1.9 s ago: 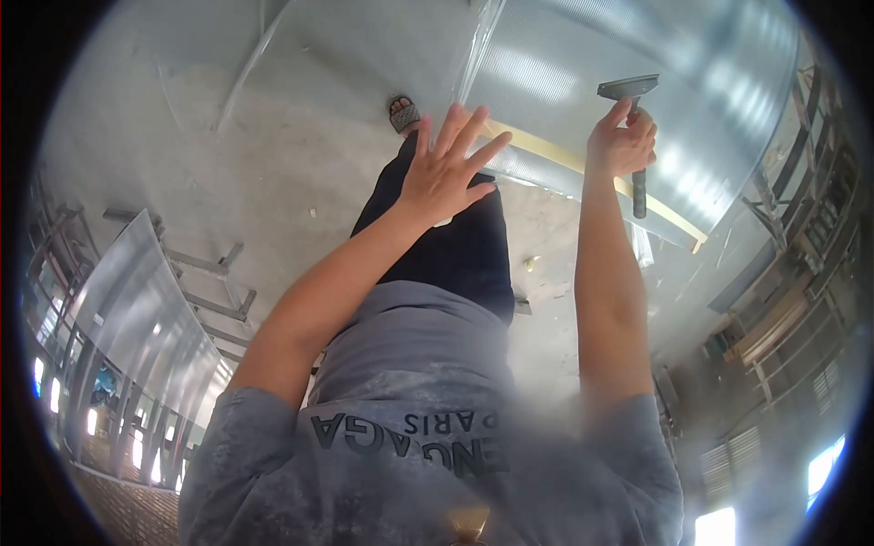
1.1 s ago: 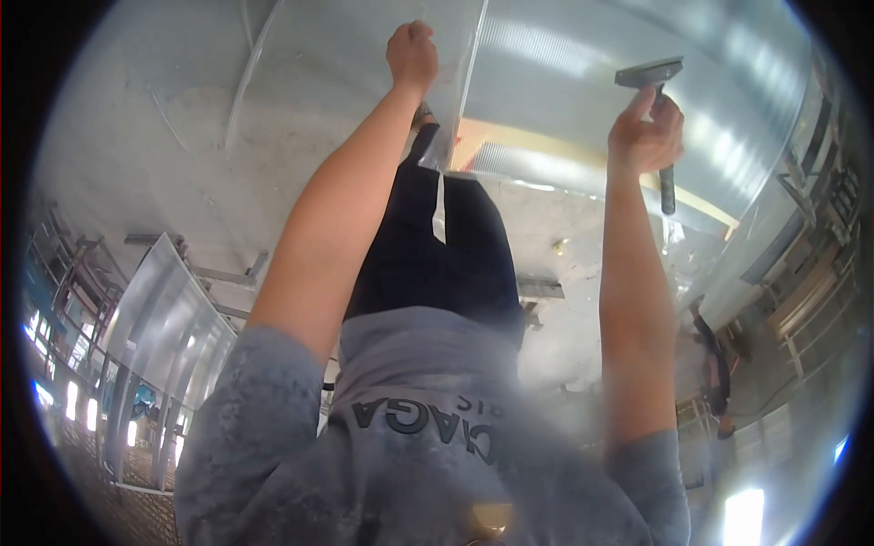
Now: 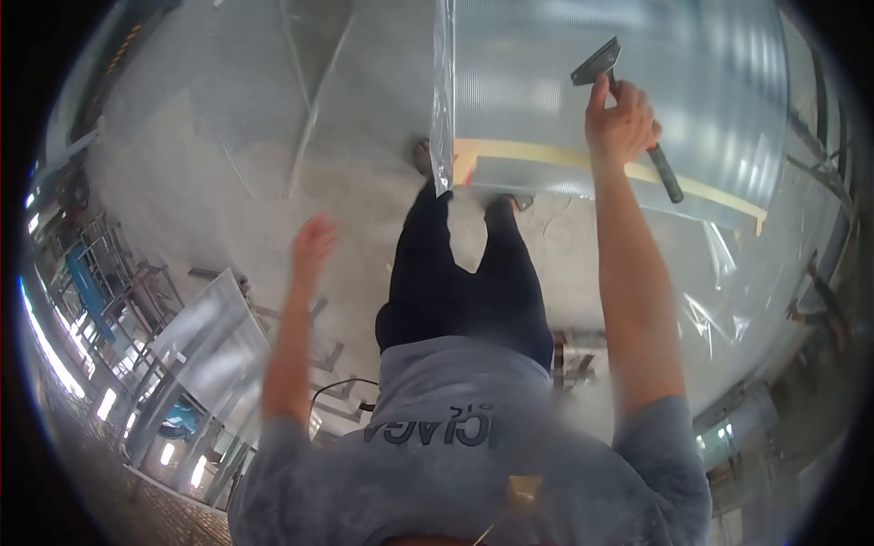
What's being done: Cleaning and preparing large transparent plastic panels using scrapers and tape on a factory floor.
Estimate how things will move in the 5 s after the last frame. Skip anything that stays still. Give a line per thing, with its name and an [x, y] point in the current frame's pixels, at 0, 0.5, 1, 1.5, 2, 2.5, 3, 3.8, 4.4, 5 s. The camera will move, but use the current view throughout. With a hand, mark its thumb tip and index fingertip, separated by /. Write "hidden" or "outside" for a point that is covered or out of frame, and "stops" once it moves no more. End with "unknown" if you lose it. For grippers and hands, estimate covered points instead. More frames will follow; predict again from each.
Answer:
long-handled scraper: [631, 116] [636, 128] [625, 122] [622, 127] [629, 133] [619, 117] [619, 122] [620, 134] [629, 144] [622, 127]
clear plastic film strip: [442, 102] [455, 110] [431, 95] [425, 67] [419, 38] [395, 48] outside outside outside outside
left hand: [323, 229]/[321, 217] [460, 137]/[472, 161] [476, 142]/[470, 140] [471, 126]/[488, 121] [528, 122]/[532, 113] [431, 42]/[437, 41] [471, 87]/[476, 89] outside/[446, 14] outside/[485, 3] unknown
right hand: [602, 80]/[614, 91] [612, 88]/[624, 100] [601, 80]/[613, 90] [590, 83]/[602, 97] [589, 85]/[603, 99] [586, 87]/[602, 96] [594, 101]/[607, 108] [589, 106]/[603, 115] [599, 117]/[611, 124] [601, 85]/[615, 98]

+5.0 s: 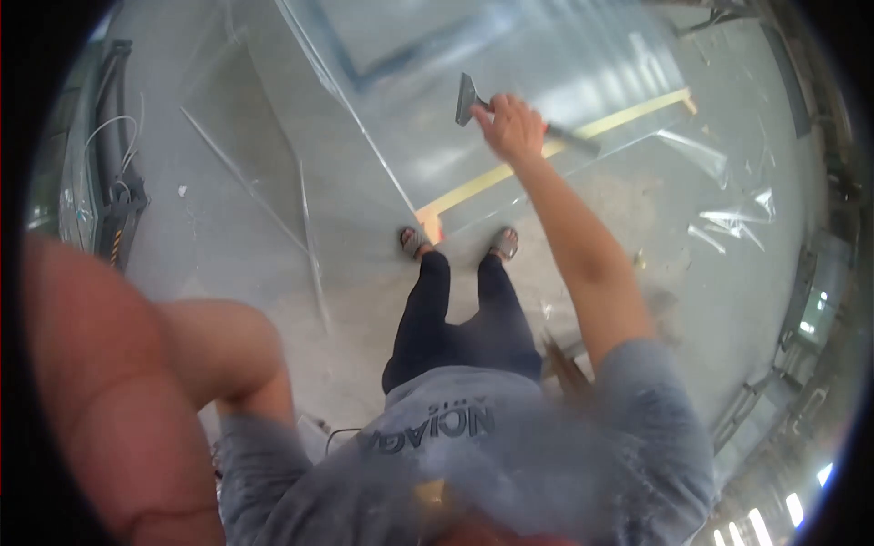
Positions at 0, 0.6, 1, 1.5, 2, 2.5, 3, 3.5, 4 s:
long-handled scraper: [519, 121] [548, 161] [563, 183] [582, 214] [581, 144] [598, 203] [597, 202] [624, 189] hidden
right hand: [483, 103]/[499, 104] [688, 237]/[695, 228] [578, 282]/[581, 278] [582, 201]/[574, 204] [572, 116]/[567, 125] [586, 164]/[583, 185] [582, 165]/[581, 186] [623, 148]/[616, 166] [630, 216]/[642, 228]

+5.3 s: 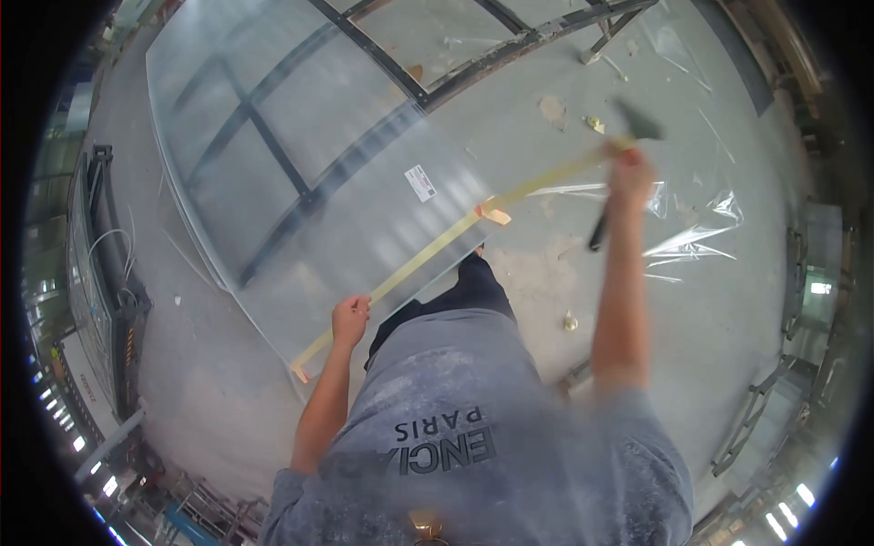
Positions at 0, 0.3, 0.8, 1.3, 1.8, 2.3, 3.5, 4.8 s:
long-handled scraper: [621, 175] [637, 147] [650, 174] [519, 216] [531, 218] [559, 186] [562, 202] [550, 239]
short yellow masking tape strip: [553, 175] [561, 163] [511, 195] [492, 214] [517, 223] [532, 182] [538, 210] [407, 279]
left hand: [364, 299]/[367, 302] [371, 298]/[374, 302] [393, 305]/[397, 307] [409, 303]/[412, 304] [490, 289]/[496, 293] [481, 211]/[509, 193] [381, 243]/[380, 243] [371, 259]/[362, 250]
right hand: [597, 143]/[602, 154] [623, 118]/[627, 129] [641, 144]/[640, 150] [496, 203]/[503, 207] [506, 198]/[512, 208] [532, 175]/[543, 178] [543, 200]/[551, 213] [535, 232]/[531, 231]

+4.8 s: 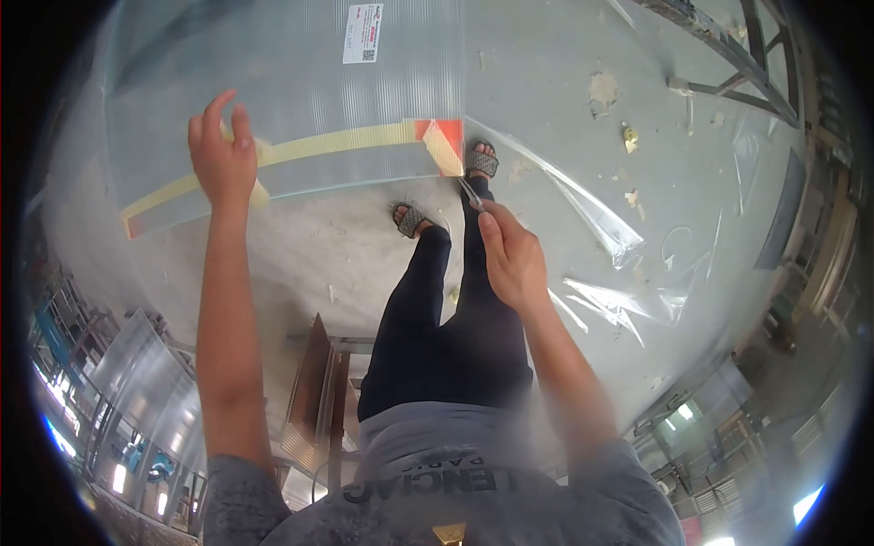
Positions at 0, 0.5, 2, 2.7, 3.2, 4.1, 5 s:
long-handled scraper: [500, 239] [500, 241] [514, 129] [513, 83] [481, 14] [490, 26] hidden
short yellow masking tape strip: [261, 171] [268, 174] [268, 181] [269, 184] [272, 184] hidden [348, 300]
left hand: [235, 115]/[231, 96] [251, 100]/[238, 80] [250, 105]/[236, 82] [253, 112]/[236, 89] [247, 113]/[233, 88] [276, 105]/[249, 90] [301, 268]/[309, 263]
right hand: [487, 216]/[483, 207] [491, 213]/[486, 210] [484, 103]/[486, 104] [485, 54]/[486, 57] outside/[469, 8] [465, 19]/[469, 22] [622, 241]/[625, 251]

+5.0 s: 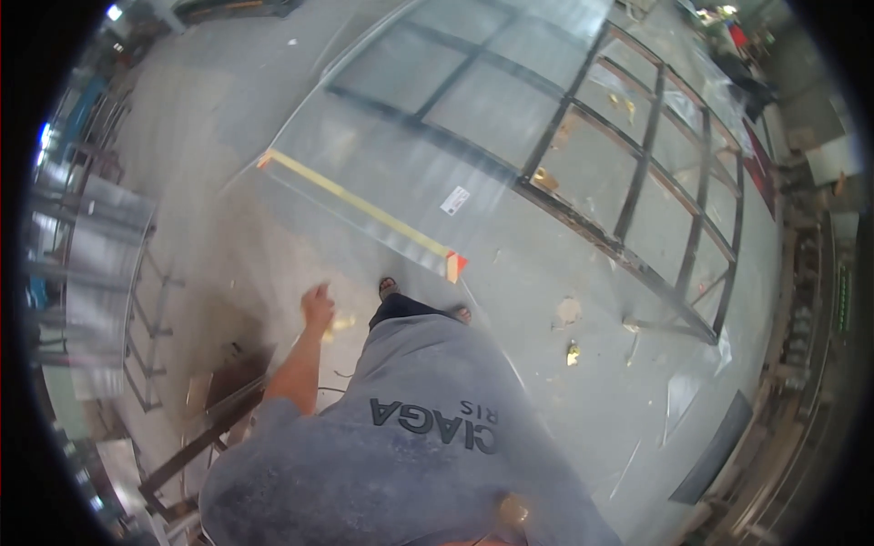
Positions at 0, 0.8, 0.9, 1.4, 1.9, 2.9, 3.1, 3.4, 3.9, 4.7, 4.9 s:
long-handled scraper: hidden [562, 318] [566, 331] hidden hidden hidden hidden hidden hidden [479, 311] [466, 324]
short yellow masking tape strip: [337, 325] [563, 290] [555, 318] hidden hidden hidden hidden hidden hidden [462, 297] [449, 304]
long yellow masking tape strip: [358, 202] [358, 202] [358, 202] [358, 202] [358, 202] [358, 202] [358, 202] [358, 202] [358, 202] [316, 177] [312, 184]
left hand: [326, 286]/[330, 289] [459, 268]/[463, 270] [407, 254]/[410, 251] [349, 197]/[340, 192] [354, 208]/[348, 206] [370, 201]/[369, 201] [368, 203]/[368, 203] [357, 203]/[349, 201] [363, 203]/[352, 200] [345, 199]/[342, 202] [342, 203]/[329, 207]
right hand: [529, 407]/[530, 418] [574, 294]/[563, 309] [570, 315]/[559, 335] [517, 383]/[528, 393] [469, 338]/[478, 351] [451, 296]/[459, 321] [451, 299]/[462, 323] [449, 310]/[465, 333] [456, 299]/[464, 311] [473, 291]/[473, 311] [459, 303]/[461, 317]

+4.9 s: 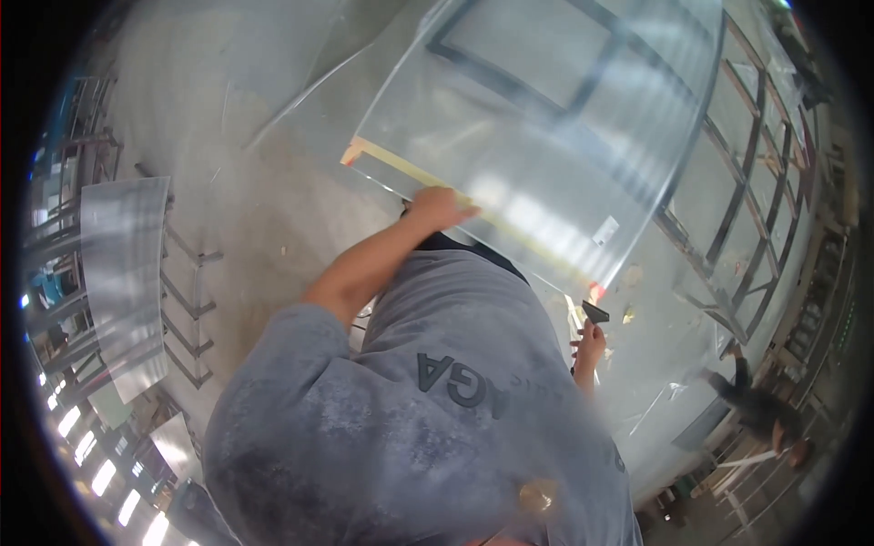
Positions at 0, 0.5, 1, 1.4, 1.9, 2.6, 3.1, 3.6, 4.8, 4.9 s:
long-handled scraper: [589, 336] [555, 313] [549, 325] [544, 335] [533, 369] [546, 359] [617, 281] [609, 206] [594, 205] [592, 204]
short yellow masking tape strip: [574, 314] [535, 295] hidden hidden hidden hidden hidden hidden hidden hidden
long yellow masking tape strip: [417, 173] [395, 161] [404, 166] [412, 174] [448, 221] [466, 228] [476, 226] [471, 215] stops
left hand: [471, 211]/[449, 210] [329, 140]/[325, 153] [284, 139]/[282, 146] [371, 140]/[378, 150] [397, 191]/[406, 191] [365, 197]/[382, 193] [395, 203]/[415, 208] [406, 204]/[425, 181] [374, 211]/[392, 207] [352, 206]/[358, 205]
right hand: [586, 318]/[582, 326] [553, 293]/[552, 302] [521, 368]/[530, 382] [530, 314]/[534, 335] [519, 351]/[530, 373] [536, 349]/[543, 363] [611, 266]/[609, 275] [596, 191]/[609, 190] [586, 195]/[587, 187] [586, 195]/[588, 187]

